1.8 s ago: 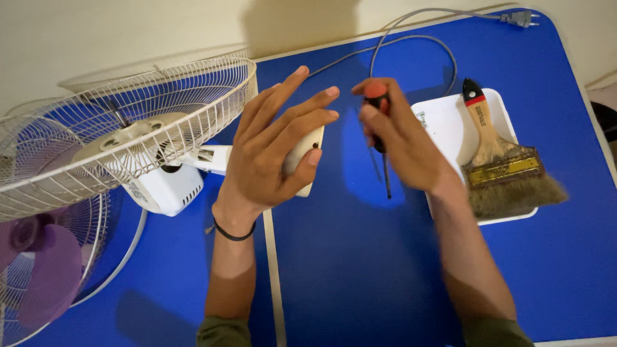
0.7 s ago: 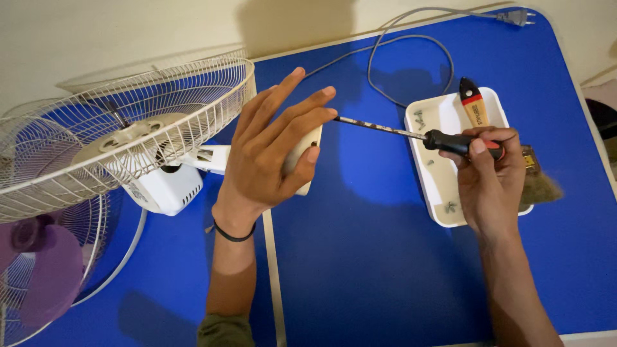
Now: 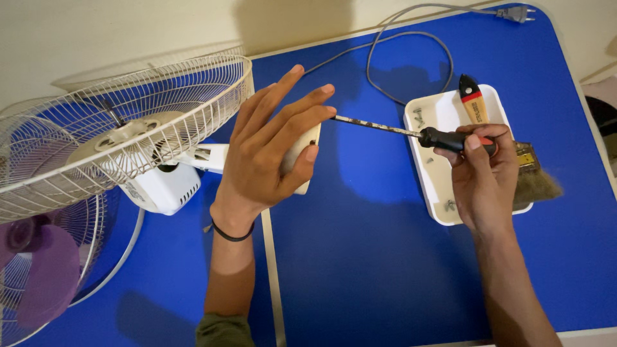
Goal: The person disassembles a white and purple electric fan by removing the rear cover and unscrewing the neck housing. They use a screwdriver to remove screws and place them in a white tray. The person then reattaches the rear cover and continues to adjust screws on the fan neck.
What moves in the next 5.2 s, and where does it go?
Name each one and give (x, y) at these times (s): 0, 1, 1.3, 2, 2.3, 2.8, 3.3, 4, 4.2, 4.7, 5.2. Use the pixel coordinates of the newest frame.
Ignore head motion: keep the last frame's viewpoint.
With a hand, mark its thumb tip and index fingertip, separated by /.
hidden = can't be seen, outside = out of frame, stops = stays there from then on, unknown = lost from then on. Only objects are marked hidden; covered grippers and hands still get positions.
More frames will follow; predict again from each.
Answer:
black and red screwdriver: (424, 136) (428, 113) (424, 119) (422, 120) (418, 124) (416, 128) (418, 121) (423, 120) (422, 119) (414, 122) (415, 118)
left hand: (315, 140)/(329, 111) (314, 142)/(327, 113) (313, 141)/(326, 113) (316, 143)/(327, 114) (315, 143)/(326, 115) (311, 142)/(326, 115) (310, 142)/(323, 115) (307, 144)/(318, 118) (309, 143)/(318, 118) (322, 140)/(320, 117) (315, 147)/(315, 113)
right hand: (473, 137)/(474, 133) (488, 97)/(482, 99) (489, 103)/(478, 106) (483, 104)/(467, 108) (484, 110)/(461, 119) (457, 137)/(471, 115) (455, 140)/(457, 118) (458, 136)/(484, 110) (456, 133)/(475, 105) (459, 135)/(464, 114) (452, 138)/(472, 124)

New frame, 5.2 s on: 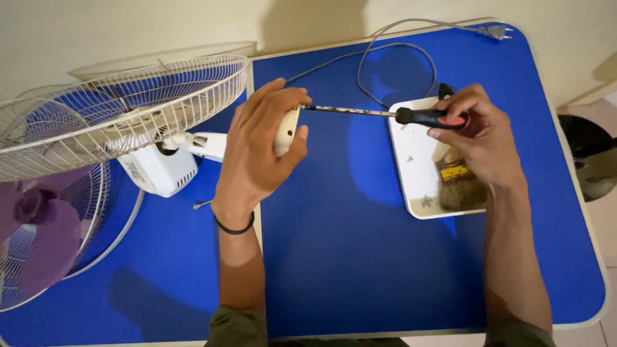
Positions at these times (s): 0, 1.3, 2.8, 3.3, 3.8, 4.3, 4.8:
left hand: (304, 131)/(303, 99) (303, 132)/(302, 107) (297, 140)/(303, 101) stops
right hand: (430, 134)/(447, 121) (432, 138)/(447, 112) (436, 136)/(446, 108) (435, 136)/(444, 110) (440, 133)/(445, 112) (436, 137)/(442, 116) (434, 143)/(439, 119)

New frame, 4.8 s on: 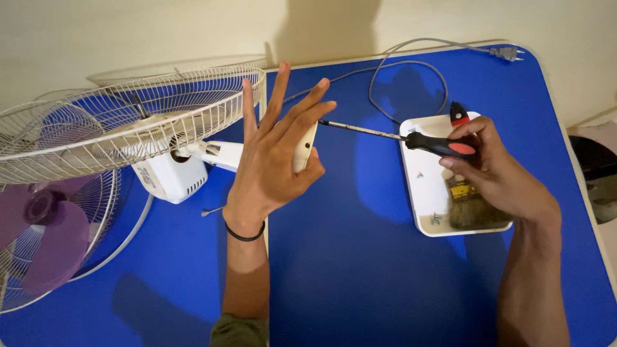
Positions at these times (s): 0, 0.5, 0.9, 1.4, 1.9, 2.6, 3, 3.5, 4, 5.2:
right hand: (448, 160)/(454, 137) (449, 161)/(453, 138) (447, 168)/(453, 139) (442, 159)/(438, 142) (450, 160)/(440, 143) (440, 166)/(447, 136) (444, 162)/(437, 145) (443, 160)/(435, 145) (449, 154)/(438, 149) (446, 164)/(442, 145)

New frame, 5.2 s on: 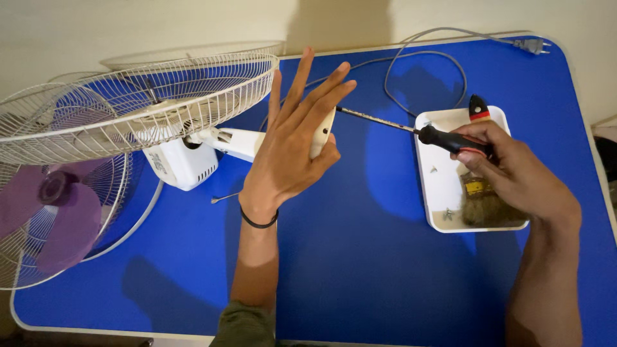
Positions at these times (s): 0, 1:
right hand: (462, 157)/(458, 137) (458, 147)/(464, 122)

